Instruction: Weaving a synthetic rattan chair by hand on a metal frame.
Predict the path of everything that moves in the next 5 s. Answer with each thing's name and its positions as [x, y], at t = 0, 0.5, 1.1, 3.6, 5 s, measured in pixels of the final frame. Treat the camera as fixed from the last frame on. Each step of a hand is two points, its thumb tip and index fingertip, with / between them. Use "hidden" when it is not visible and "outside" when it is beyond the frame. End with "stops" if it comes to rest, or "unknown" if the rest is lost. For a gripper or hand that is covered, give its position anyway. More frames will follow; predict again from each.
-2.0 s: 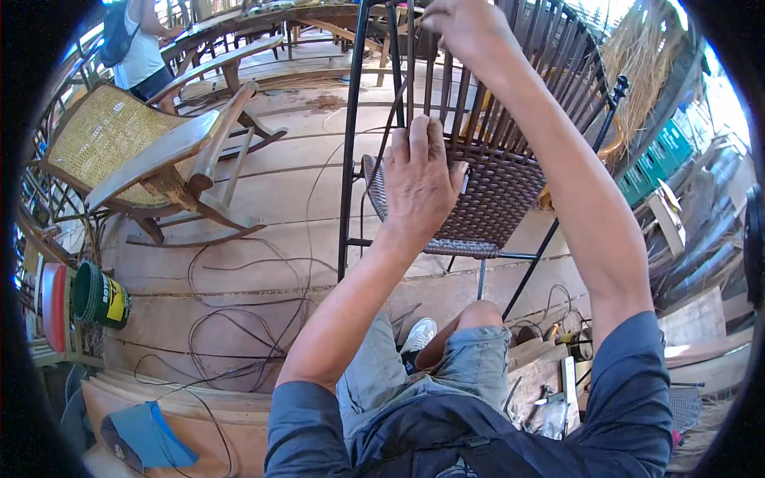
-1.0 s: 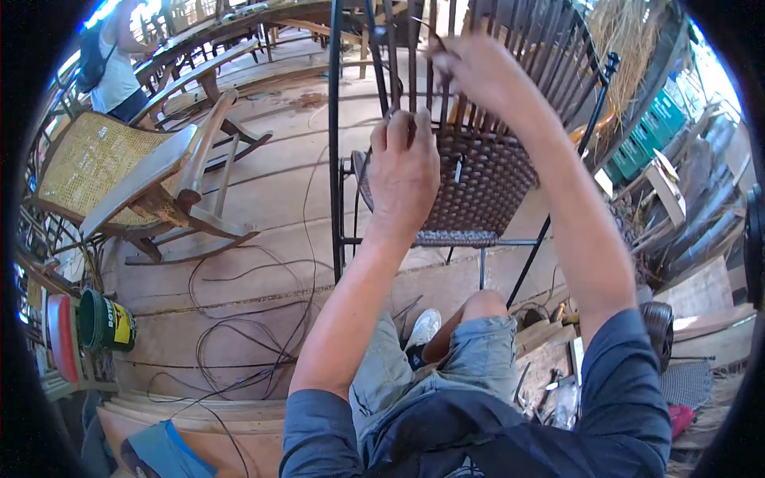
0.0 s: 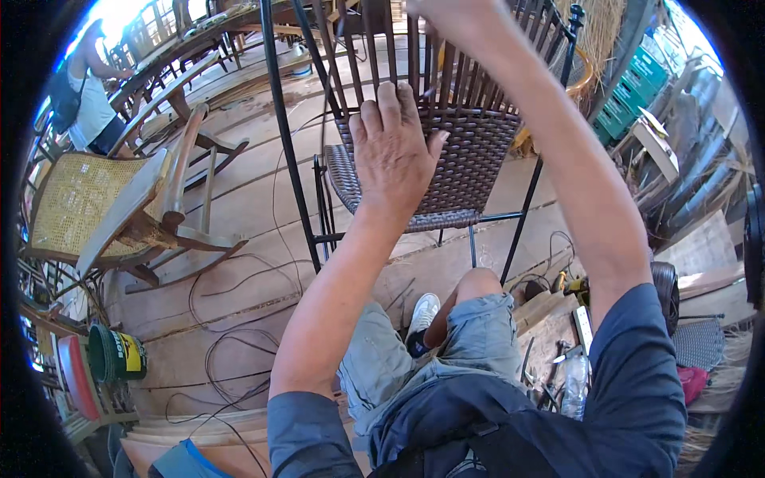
long brown synthetic rattan strand: [337, 50] [356, 60] [358, 58] [559, 134] [562, 112]
left hand: [438, 134]/[402, 90] [457, 135]/[431, 84] [454, 142]/[439, 96] [584, 143]/[589, 150] [619, 163]/[617, 158]
right hand: outside outside outside [695, 161]/[698, 154] [663, 189]/[665, 187]

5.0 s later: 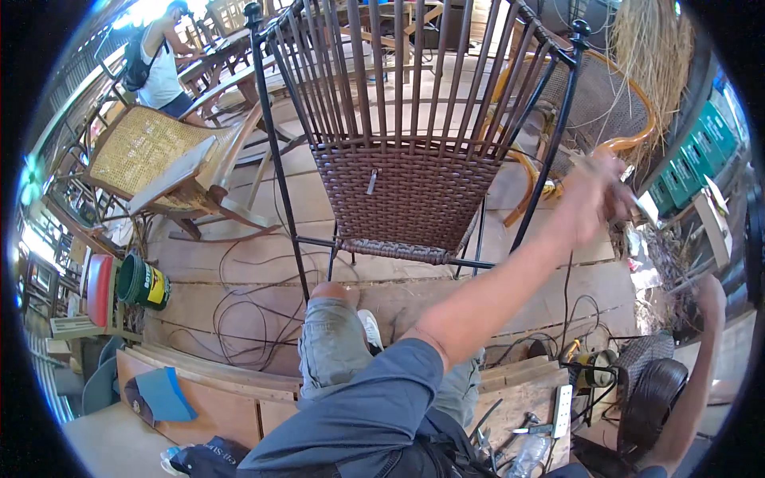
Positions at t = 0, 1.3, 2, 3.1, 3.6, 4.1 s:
long brown synthetic rattan strand: [580, 165] [409, 163] [319, 139] [273, 109] [259, 111] [191, 165]
left hand: [629, 234]/[628, 227] [300, 151]/[314, 154] [257, 160]/[278, 162] [240, 123]/[233, 147] [223, 130]/[220, 150] [67, 279]/[85, 304]
right hand: [685, 273]/[689, 270] [498, 179]/[509, 184] [510, 179]/[514, 185] [500, 176]/[512, 185] [502, 182]/[510, 191] [277, 195]/[265, 175]

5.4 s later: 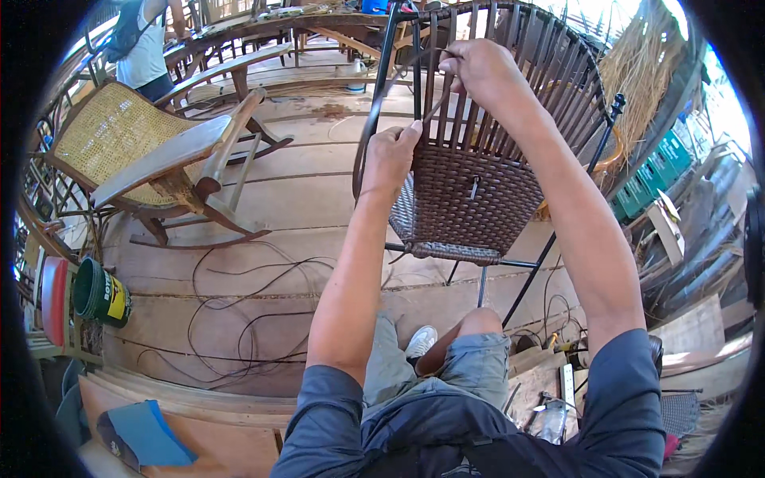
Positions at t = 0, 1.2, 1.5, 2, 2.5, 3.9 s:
long brown synthetic rattan strand: [435, 108] [485, 104] [461, 105] [405, 98] [467, 67] [501, 87]
left hand: [418, 126]/[417, 140] [430, 152]/[438, 131] [456, 154]/[459, 126] [461, 151]/[461, 124] [482, 170]/[481, 134] [522, 184]/[526, 147]
right hand: [446, 62]/[449, 69] [493, 125]/[495, 125] [468, 69]/[472, 61] [491, 70]/[492, 53] [514, 65]/[510, 59] [577, 87]/[576, 85]

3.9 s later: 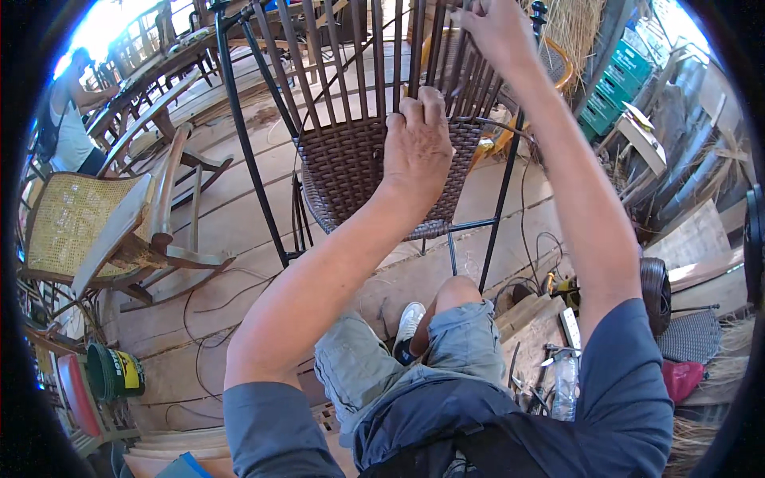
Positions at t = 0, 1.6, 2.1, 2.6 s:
long brown synthetic rattan strand: [371, 43] [515, 100] [461, 105] [513, 72]
left hand: [437, 142]/[426, 99] [557, 94]/[570, 113] [618, 173]/[625, 180] [601, 141]/[580, 146]

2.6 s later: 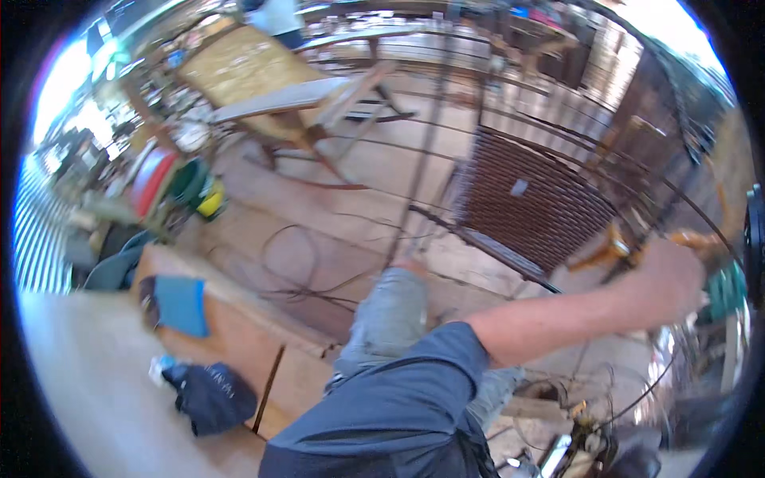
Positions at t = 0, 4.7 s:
long brown synthetic rattan strand: [669, 191] [674, 243]
left hand: [697, 300]/[680, 293] [701, 387]/[701, 383]
right hand: [725, 249]/[719, 234] [728, 311]/[725, 301]

